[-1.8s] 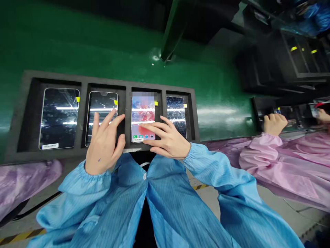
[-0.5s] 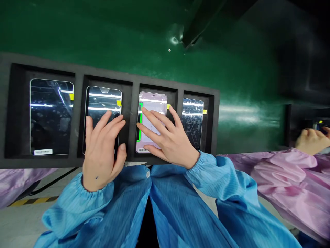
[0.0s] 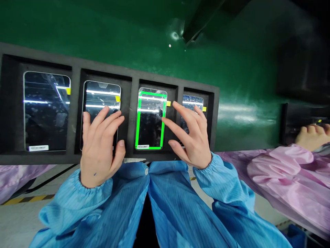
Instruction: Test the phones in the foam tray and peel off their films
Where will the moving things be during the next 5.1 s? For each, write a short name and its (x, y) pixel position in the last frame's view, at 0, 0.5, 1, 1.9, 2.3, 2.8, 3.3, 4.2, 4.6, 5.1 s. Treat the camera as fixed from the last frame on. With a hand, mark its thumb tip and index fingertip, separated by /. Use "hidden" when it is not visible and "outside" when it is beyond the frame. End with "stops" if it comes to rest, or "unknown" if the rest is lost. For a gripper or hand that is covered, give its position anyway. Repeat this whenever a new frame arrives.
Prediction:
right hand: (169, 142)/(162, 120) (171, 158)/(161, 151) (172, 159)/(162, 152) (164, 158)/(156, 146) (162, 115)/(157, 105) (145, 105)/(142, 90) (149, 115)/(147, 107) (165, 147)/(158, 143) (168, 155)/(159, 149) (172, 126)/(165, 117)

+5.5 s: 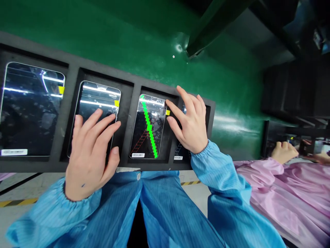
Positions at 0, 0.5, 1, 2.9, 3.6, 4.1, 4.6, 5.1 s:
right hand: (167, 117)/(165, 103) (158, 132)/(156, 118) (145, 155)/(143, 139) (179, 137)/(171, 132) (146, 113)/(142, 96) (153, 112)/(141, 103) (153, 121)/(144, 110) (154, 130)/(147, 119)

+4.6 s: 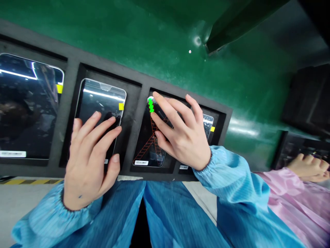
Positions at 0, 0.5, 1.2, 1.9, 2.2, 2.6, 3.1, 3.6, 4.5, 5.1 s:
right hand: (160, 130)/(151, 117) (160, 139)/(154, 127) (161, 151)/(154, 138) (162, 160)/(156, 147) (162, 163)/(156, 150) (165, 174)/(158, 162) (166, 183)/(161, 172) (175, 130)/(176, 111) (161, 149)/(160, 130) (147, 171)/(147, 149)

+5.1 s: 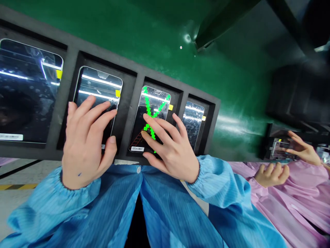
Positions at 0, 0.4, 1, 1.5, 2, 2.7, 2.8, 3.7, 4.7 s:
right hand: (144, 154)/(143, 135) (136, 163)/(135, 145) (135, 169)/(131, 154) (184, 119)/(181, 94) (178, 113)/(175, 87) (176, 114)/(169, 91) (175, 117)/(164, 101) (174, 118)/(175, 92) (142, 163)/(137, 148)

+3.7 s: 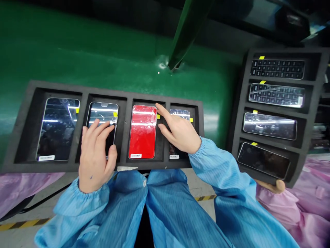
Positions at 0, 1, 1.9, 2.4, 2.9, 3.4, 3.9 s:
left hand: (115, 145)/(114, 126) (114, 147)/(113, 126) (115, 146)/(113, 125) (117, 149)/(115, 124) (121, 149)/(119, 121) (120, 146)/(114, 123) (119, 146)/(113, 124)
right hand: (161, 124)/(157, 104) (139, 167)/(134, 154) (142, 172)/(136, 159) (199, 142)/(194, 133) (193, 132)/(186, 122) (174, 123)/(171, 112) (176, 128)/(175, 123)

